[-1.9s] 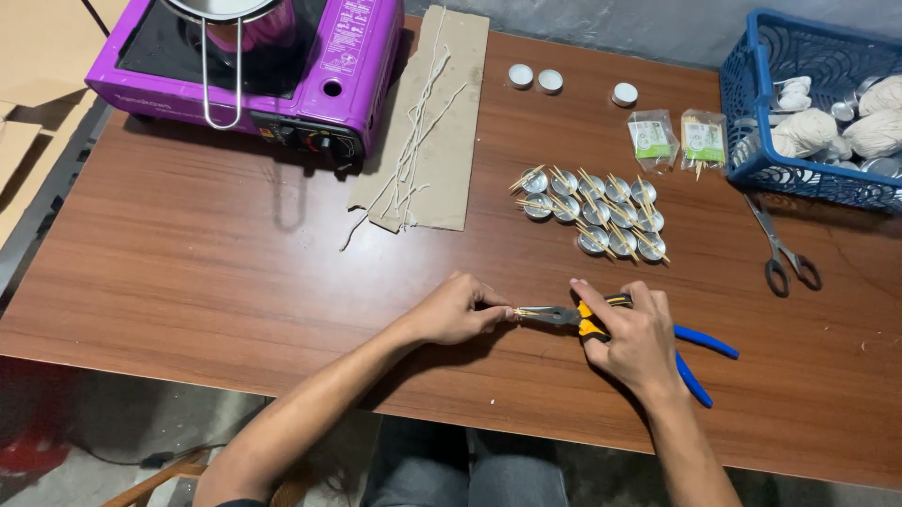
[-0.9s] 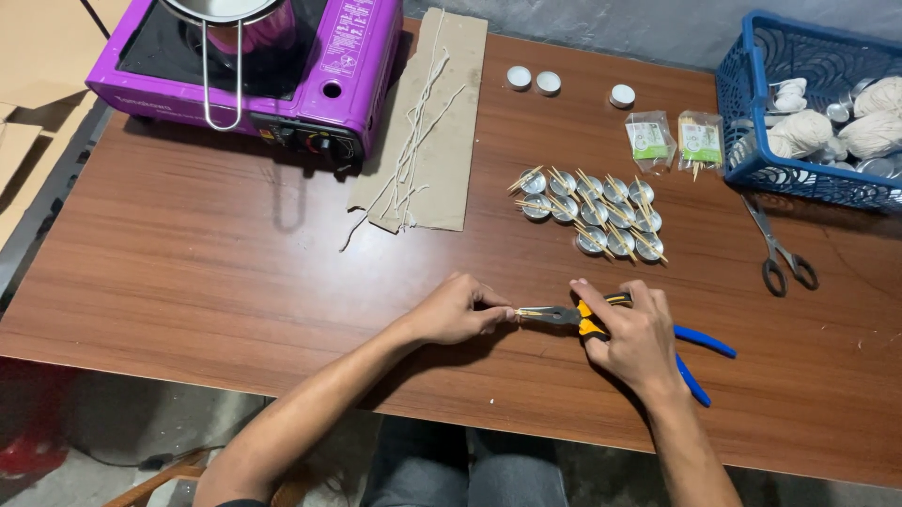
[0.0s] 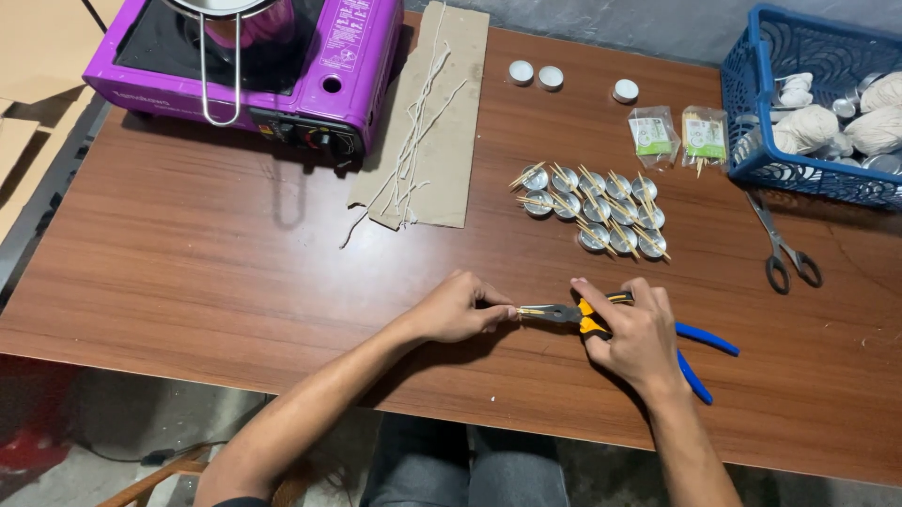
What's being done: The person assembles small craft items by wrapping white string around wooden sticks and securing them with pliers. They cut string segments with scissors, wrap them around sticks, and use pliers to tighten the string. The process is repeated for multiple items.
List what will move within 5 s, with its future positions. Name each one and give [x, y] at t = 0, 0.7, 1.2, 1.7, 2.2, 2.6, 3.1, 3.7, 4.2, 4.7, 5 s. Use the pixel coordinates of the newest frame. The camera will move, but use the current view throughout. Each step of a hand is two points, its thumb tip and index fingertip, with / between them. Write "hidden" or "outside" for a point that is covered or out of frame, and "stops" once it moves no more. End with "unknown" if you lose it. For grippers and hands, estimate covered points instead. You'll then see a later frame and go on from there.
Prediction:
yellow and black needle-nose pliers: [585, 315] [584, 316] [585, 316] [598, 311] [599, 332] [562, 319] [559, 314] stops
tied pair of wooden toothpicks: [528, 311] [528, 312] [529, 312] [528, 303] [526, 272] stops
left hand: [510, 312]/[521, 308] [510, 314]/[521, 311] [510, 313]/[523, 310] [509, 309]/[525, 304] [512, 278]/[521, 281] [510, 277]/[524, 272] stops
right hand: [597, 324]/[580, 286] [597, 323]/[581, 287] [597, 326]/[581, 288] [614, 320]/[597, 269] [566, 354]/[559, 335] [544, 344]/[529, 315] [550, 350]/[527, 321] [554, 346]/[530, 325] [555, 327]/[563, 340] [550, 316]/[574, 337] [547, 326]/[563, 347]

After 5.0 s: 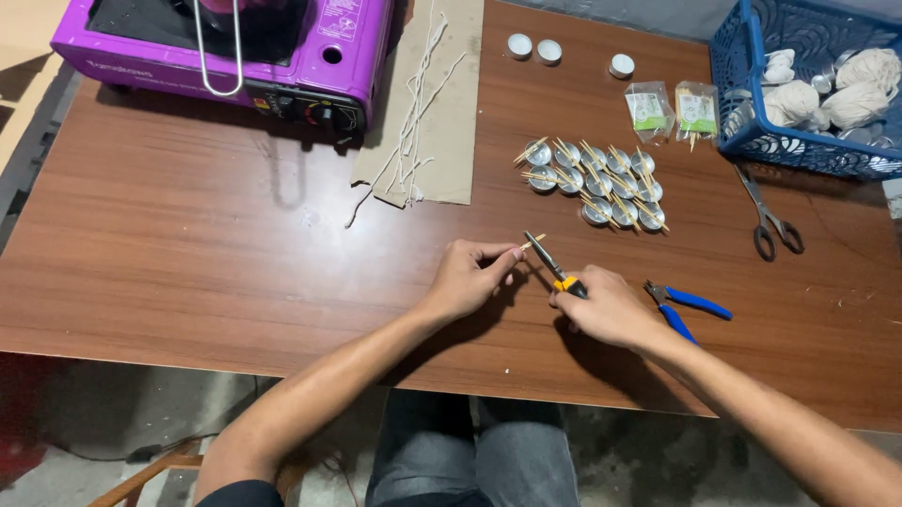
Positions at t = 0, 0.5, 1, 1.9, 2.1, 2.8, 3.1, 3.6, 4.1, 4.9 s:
yellow and black needle-nose pliers: [565, 282] [565, 283] [561, 280] [559, 282] [560, 283] [565, 285] [579, 293] [738, 259] [736, 216] [710, 218]
left hand: [517, 256]/[527, 246] [516, 254]/[524, 243] [519, 255]/[527, 244] [517, 255]/[525, 244] [521, 257]/[529, 247] [518, 256]/[529, 252] [514, 252]/[524, 249] [500, 241]/[514, 249] [506, 245]/[513, 260] [506, 251]/[514, 251]
right hand: [554, 297]/[570, 317] [566, 304]/[572, 315] [561, 302]/[569, 310] [554, 304]/[564, 315] [554, 308]/[560, 321] [567, 314]/[547, 312] [586, 323]/[562, 326] [720, 277]/[716, 263] [725, 226]/[747, 207] [699, 234]/[718, 212]

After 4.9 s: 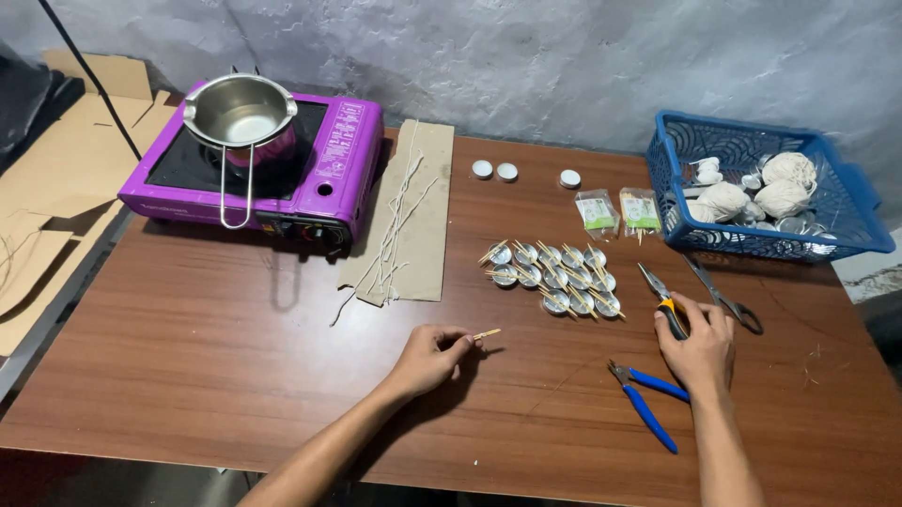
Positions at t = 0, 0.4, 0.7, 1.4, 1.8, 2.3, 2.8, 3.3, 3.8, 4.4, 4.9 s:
right hand: [659, 318]/[671, 297] [663, 318]/[679, 297] [661, 318]/[678, 296] [665, 319]/[677, 295] [664, 317]/[677, 295] [664, 318]/[677, 294] [677, 307]/[692, 297] [638, 317]/[642, 317] [707, 282]/[709, 278] [789, 212]/[806, 221] [762, 214]/[803, 227]

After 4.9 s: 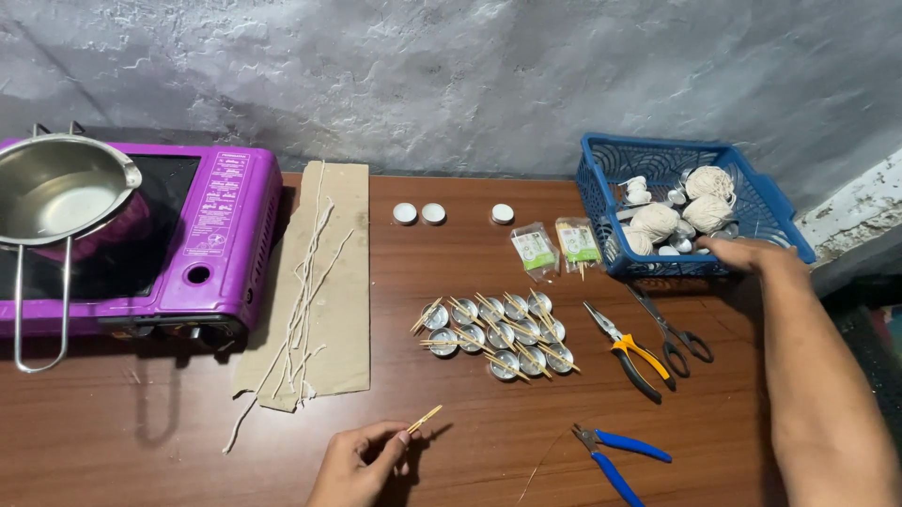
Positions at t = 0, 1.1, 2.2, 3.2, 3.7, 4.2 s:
tied pair of wooden toothpicks: [423, 420] [412, 410] [415, 414] [426, 443] [474, 367] [470, 373]
small aluminum tealight cup: hidden [724, 226] [465, 377] stops
left hand: [408, 436]/[419, 436] [399, 423]/[416, 431] [405, 432]/[417, 424] [409, 455]/[421, 454] [403, 428]/[411, 409] [404, 437]/[414, 418]
right hand: [692, 233]/[728, 240] [741, 223]/[739, 214] [479, 388]/[478, 385] [452, 438]/[448, 432] [494, 384]/[498, 386] [491, 384]/[494, 382]

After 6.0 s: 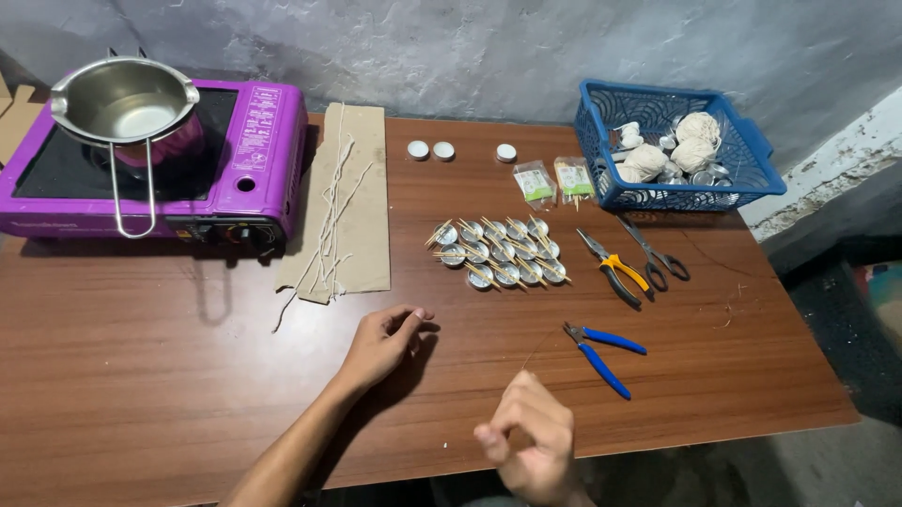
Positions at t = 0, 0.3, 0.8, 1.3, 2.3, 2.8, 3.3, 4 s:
left hand: [423, 311]/[434, 321] [424, 314]/[434, 322] [429, 321]/[436, 324] [429, 321]/[436, 325] [436, 329]/[444, 329] stops
right hand: [482, 430]/[495, 445] [559, 371]/[562, 367] [597, 368]/[615, 341] [614, 353]/[633, 334] [614, 289]/[624, 288] [612, 290]/[623, 291] [613, 290]/[623, 293] [626, 286]/[631, 288]

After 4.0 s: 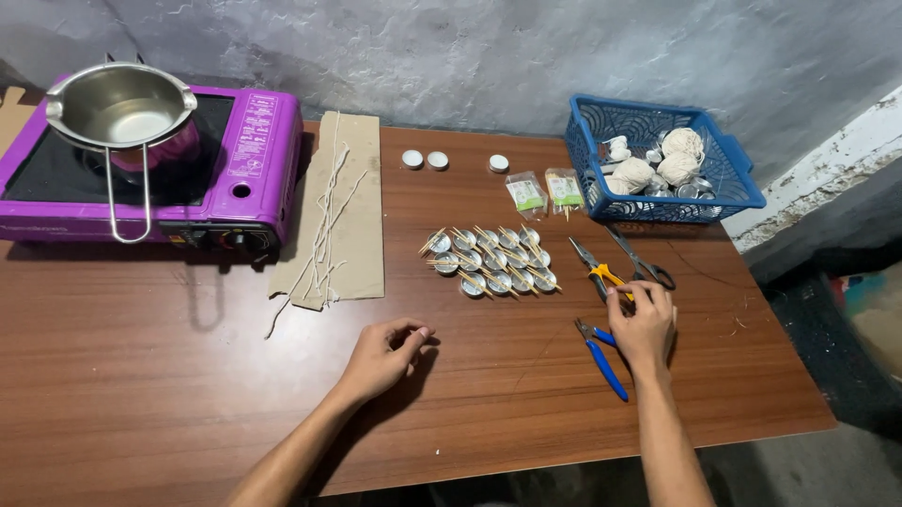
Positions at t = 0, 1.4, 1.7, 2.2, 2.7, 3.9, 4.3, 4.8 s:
black-handled scissors: [637, 262] [663, 275] [663, 299] [599, 326] [530, 366] [466, 375] [465, 373] [459, 364]
short piece of white string: hidden hidden hidden hidden [419, 304] [448, 327] stops
left hand: [427, 333]/[436, 334] [316, 276]/[309, 270] [325, 277]/[323, 276] [324, 272]/[324, 273] [411, 306]/[416, 305] [438, 331]/[441, 335] [438, 328]/[442, 336] [435, 325]/[439, 326]
right hand: [613, 290]/[618, 292] [680, 297]/[694, 297] [667, 327]/[661, 315] [610, 372]/[597, 359] [523, 404]/[529, 404] [466, 409]/[488, 414] [463, 402]/[495, 412] [458, 392]/[487, 410]

